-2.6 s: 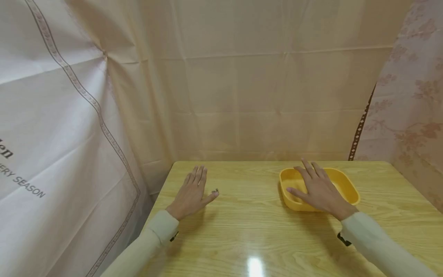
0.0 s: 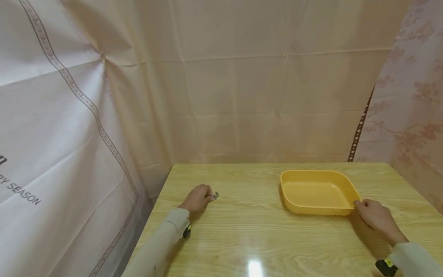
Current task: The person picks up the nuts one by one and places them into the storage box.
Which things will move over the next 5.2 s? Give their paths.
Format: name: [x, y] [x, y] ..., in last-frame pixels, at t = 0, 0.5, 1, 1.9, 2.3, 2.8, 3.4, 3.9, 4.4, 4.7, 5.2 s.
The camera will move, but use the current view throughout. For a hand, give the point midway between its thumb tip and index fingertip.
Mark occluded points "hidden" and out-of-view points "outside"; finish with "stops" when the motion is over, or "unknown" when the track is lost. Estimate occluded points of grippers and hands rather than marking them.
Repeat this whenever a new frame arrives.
small metal nut: [212, 195] hidden hidden hidden [204, 200] [206, 200] [209, 199] hidden hidden hidden [222, 196]
left hand: [213, 198] [210, 198] [207, 197] [205, 199] [205, 200] [206, 199] [209, 198] [211, 197] [217, 196] [219, 196] [223, 196]

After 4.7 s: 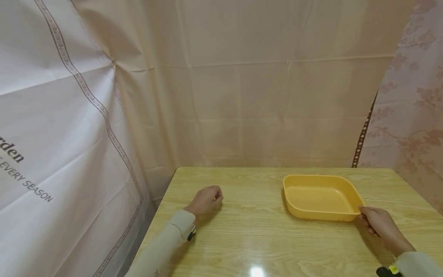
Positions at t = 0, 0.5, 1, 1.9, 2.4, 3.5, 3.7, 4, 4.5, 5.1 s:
small metal nut: hidden [225, 198] [230, 197] [238, 197] [245, 198] [260, 197] [263, 197] [267, 197] [274, 198] [281, 198]
left hand: [222, 198] [226, 198] [230, 198] [239, 198] [245, 198] [260, 197] [263, 197] [267, 197] [273, 197] [281, 198]

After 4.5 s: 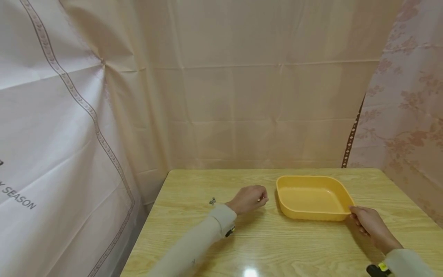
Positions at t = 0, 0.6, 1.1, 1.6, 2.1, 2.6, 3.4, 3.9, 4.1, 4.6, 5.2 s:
small metal nut: [267, 199] [275, 199] hidden hidden hidden [317, 201] stops
left hand: [267, 199] [275, 199] [279, 201] [282, 201] [285, 202] [285, 202] [284, 202] [273, 200] [262, 198] [239, 199] [217, 200]

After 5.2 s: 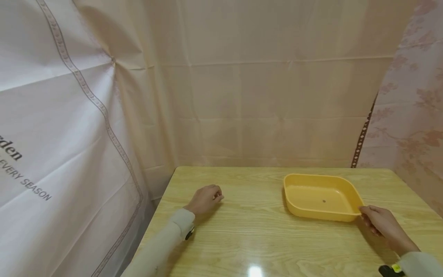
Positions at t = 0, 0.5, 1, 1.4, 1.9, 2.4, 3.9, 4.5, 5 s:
left hand: [223, 198] [216, 199] [214, 201] [216, 201] [219, 201] [218, 201] [212, 200] [214, 198] [216, 198]

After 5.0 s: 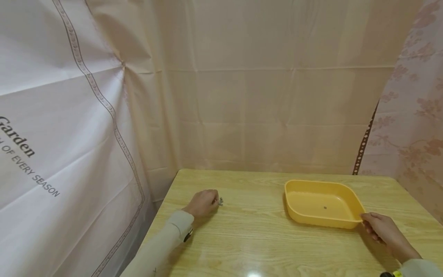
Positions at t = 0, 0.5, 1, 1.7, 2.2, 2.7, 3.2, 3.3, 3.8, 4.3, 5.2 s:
small metal nut: hidden hidden [225, 200] [231, 201] [235, 200] [238, 200] [243, 200] [244, 199] [248, 199] [253, 199] [261, 199]
left hand: [218, 201] [222, 201] [225, 200] [231, 200] [235, 200] [239, 199] [243, 199] [244, 199] [248, 199] [254, 198] [261, 199]

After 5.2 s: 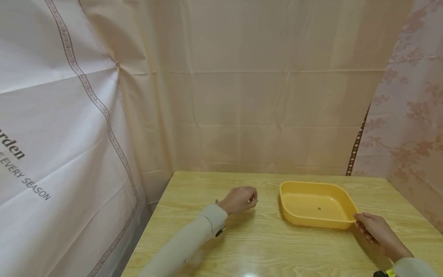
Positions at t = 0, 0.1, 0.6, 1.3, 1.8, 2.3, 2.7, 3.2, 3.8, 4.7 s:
small metal nut: [257, 200] [258, 200] [262, 200] [270, 202] [276, 203] hidden hidden hidden hidden [305, 210]
left hand: [257, 200] [258, 200] [262, 200] [270, 202] [276, 203] [280, 205] [283, 206] [288, 206] [289, 208] [274, 204]

